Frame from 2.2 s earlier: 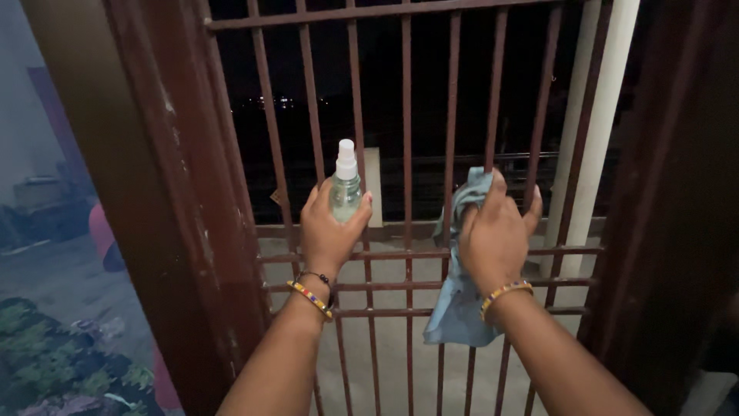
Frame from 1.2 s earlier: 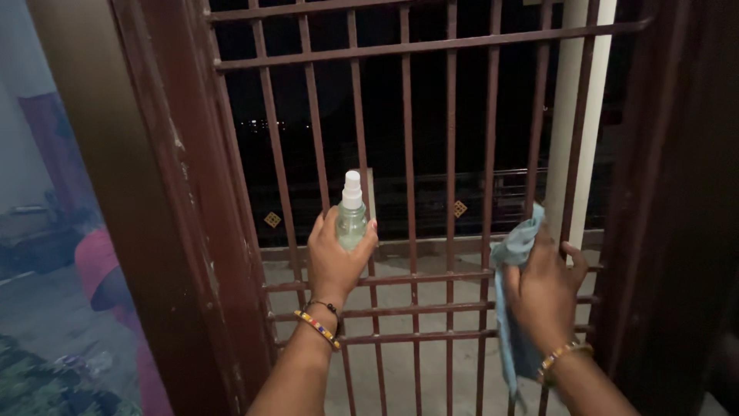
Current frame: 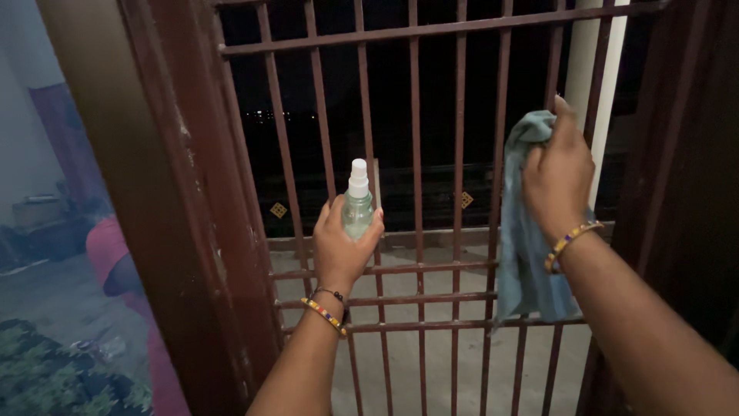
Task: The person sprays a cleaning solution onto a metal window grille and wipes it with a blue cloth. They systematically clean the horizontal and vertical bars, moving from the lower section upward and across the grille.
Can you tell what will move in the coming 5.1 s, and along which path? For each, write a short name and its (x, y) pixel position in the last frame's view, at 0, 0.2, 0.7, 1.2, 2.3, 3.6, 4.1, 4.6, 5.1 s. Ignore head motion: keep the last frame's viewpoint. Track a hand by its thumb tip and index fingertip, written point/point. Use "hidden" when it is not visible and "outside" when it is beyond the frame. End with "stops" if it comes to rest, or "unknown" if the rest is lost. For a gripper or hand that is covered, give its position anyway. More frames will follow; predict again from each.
green spray bottle with white nozzle: (358, 207) (358, 211) (360, 212) (370, 211) outside outside outside outside outside
light blue cloth: (527, 220) (512, 247) (546, 222) (551, 38) outside outside outside outside outside
left hand: (382, 213)/(356, 201) (382, 217)/(358, 205) (382, 215)/(357, 204) (390, 215)/(365, 201) outside outside outside outside outside
right hand: (542, 153)/(560, 103) (534, 175)/(552, 134) (581, 157)/(586, 105) outside outside outside outside outside outside

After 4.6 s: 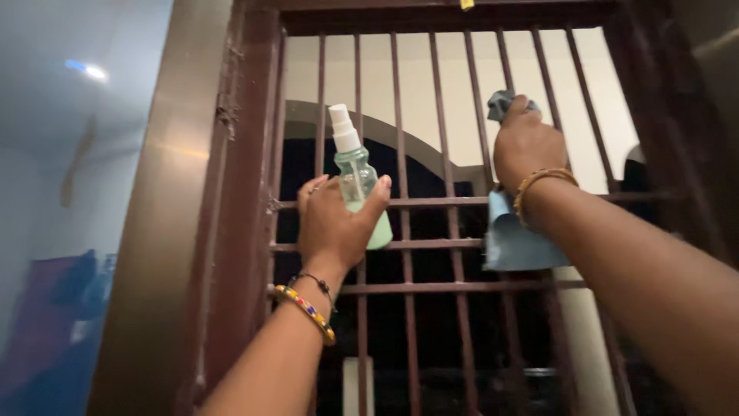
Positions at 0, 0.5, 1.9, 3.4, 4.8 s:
light blue cloth: (514, 196) (507, 134) (494, 148) (482, 169) (498, 227)
left hand: (390, 182)/(374, 191) (385, 183)/(372, 195) (394, 187)/(376, 192) (384, 187)/(368, 197) (382, 195)/(366, 206)
right hand: (517, 125)/(525, 109) (496, 78)/(527, 40) (469, 151)/(486, 103) (473, 153)/(497, 121) (488, 271)/(473, 242)

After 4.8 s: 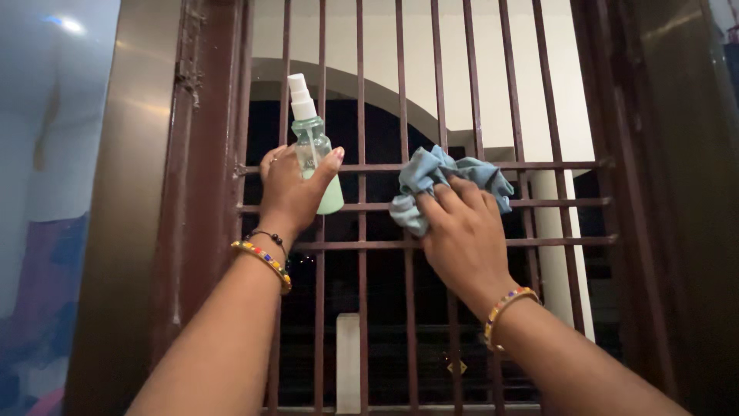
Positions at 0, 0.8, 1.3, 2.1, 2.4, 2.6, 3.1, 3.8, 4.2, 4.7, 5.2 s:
light blue cloth: (445, 185) (454, 218) (471, 225) (510, 244) (615, 219) (617, 221) (625, 234) (599, 309) (596, 280) (597, 315) (592, 232)
right hand: (435, 224)/(423, 198) (401, 281)/(429, 235) (483, 251)/(456, 230) (508, 289)/(488, 249) (586, 260)/(604, 229) (560, 234)/(595, 230) (547, 222)/(575, 253) (557, 333)/(566, 314) (552, 279)/(570, 247) (556, 340)/(558, 306) (554, 231)/(570, 207)

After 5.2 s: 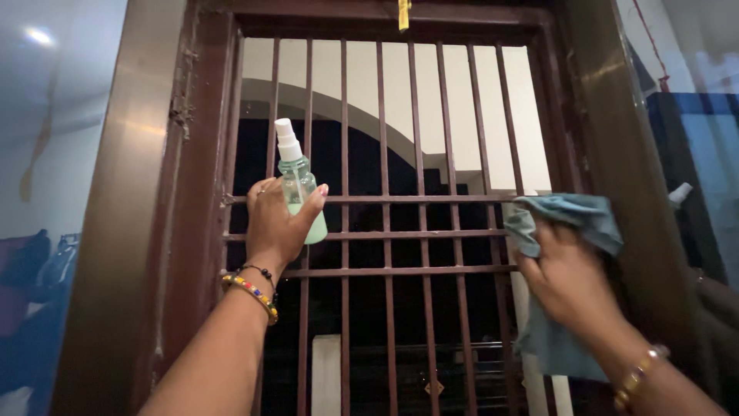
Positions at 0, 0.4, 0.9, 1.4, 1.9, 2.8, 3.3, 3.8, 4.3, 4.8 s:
green spray bottle with white nozzle: (299, 183) (298, 183) (302, 183) (300, 184) (303, 181) (300, 181) (300, 184) (310, 197) (299, 195) (294, 194)
light blue cloth: (557, 260) (543, 261) (494, 262) (484, 285) (482, 293) (428, 254) (430, 302) (430, 291) (396, 280) (377, 285)
left hand: (327, 191)/(311, 195) (325, 189)/(309, 195) (328, 191)/(313, 196) (328, 192)/(313, 197) (330, 191)/(315, 195) (317, 182)/(316, 196) (320, 187)/(314, 197) (323, 200)/(318, 195) (313, 196)/(305, 189) (307, 191)/(305, 189)
right hand: (523, 259)/(537, 237) (514, 284)/(518, 271) (461, 240)/(476, 208) (442, 251)/(473, 248) (445, 241)/(493, 261) (391, 262)/(398, 219) (380, 240)/(398, 226) (407, 290)/(406, 259) (364, 287)/(373, 257) (365, 312)/(357, 281)

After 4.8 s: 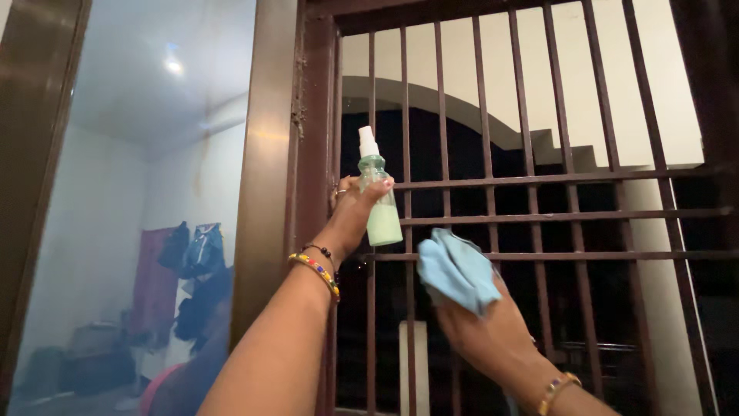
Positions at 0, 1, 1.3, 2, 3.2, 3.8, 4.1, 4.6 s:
green spray bottle with white nozzle: (376, 188) (368, 178) (368, 180) (368, 185) (366, 184) (364, 234) (347, 315) (351, 333)
light blue cloth: (460, 277) (407, 278) (406, 291) (395, 336) (387, 348) (379, 414) (413, 353) (457, 317)
left hand: (388, 185)/(387, 183) (375, 169)/(395, 183) (374, 170)/(395, 184) (378, 175)/(397, 185) (373, 157)/(391, 179) (369, 228)/(377, 202) (367, 307)/(362, 281) (374, 333)/(349, 295)
right hand: (447, 303)/(439, 273) (374, 278)/(384, 256) (388, 272)/(385, 249) (376, 361)/(367, 331) (370, 266)/(364, 248) (377, 353)/(358, 313) (457, 331)/(440, 293) (452, 247)/(464, 231)

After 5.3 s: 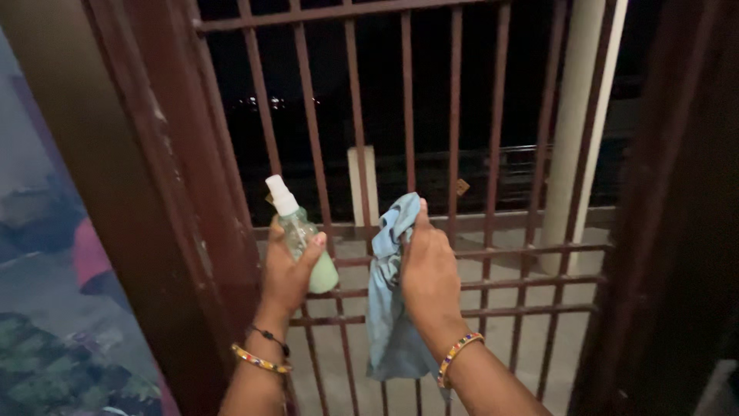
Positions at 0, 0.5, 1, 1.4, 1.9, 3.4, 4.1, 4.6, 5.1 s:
light blue cloth: (393, 289) (412, 313) (415, 323) (416, 306) (412, 315) (450, 293) (479, 235) (465, 259) (473, 293)
left hand: (323, 238)/(304, 218) (325, 240)/(308, 223) (321, 239)/(306, 222) (323, 246)/(292, 215) (321, 242)/(299, 223) (318, 239)/(299, 223) (327, 239)/(312, 240) (324, 236)/(310, 240) (325, 228)/(312, 232)
right hand: (409, 245)/(426, 202) (438, 294)/(429, 243) (432, 275)/(428, 248) (461, 325)/(434, 258) (441, 299)/(428, 242) (416, 272)/(456, 261) (495, 234)/(498, 187) (475, 192)/(483, 170) (499, 291)/(485, 234)

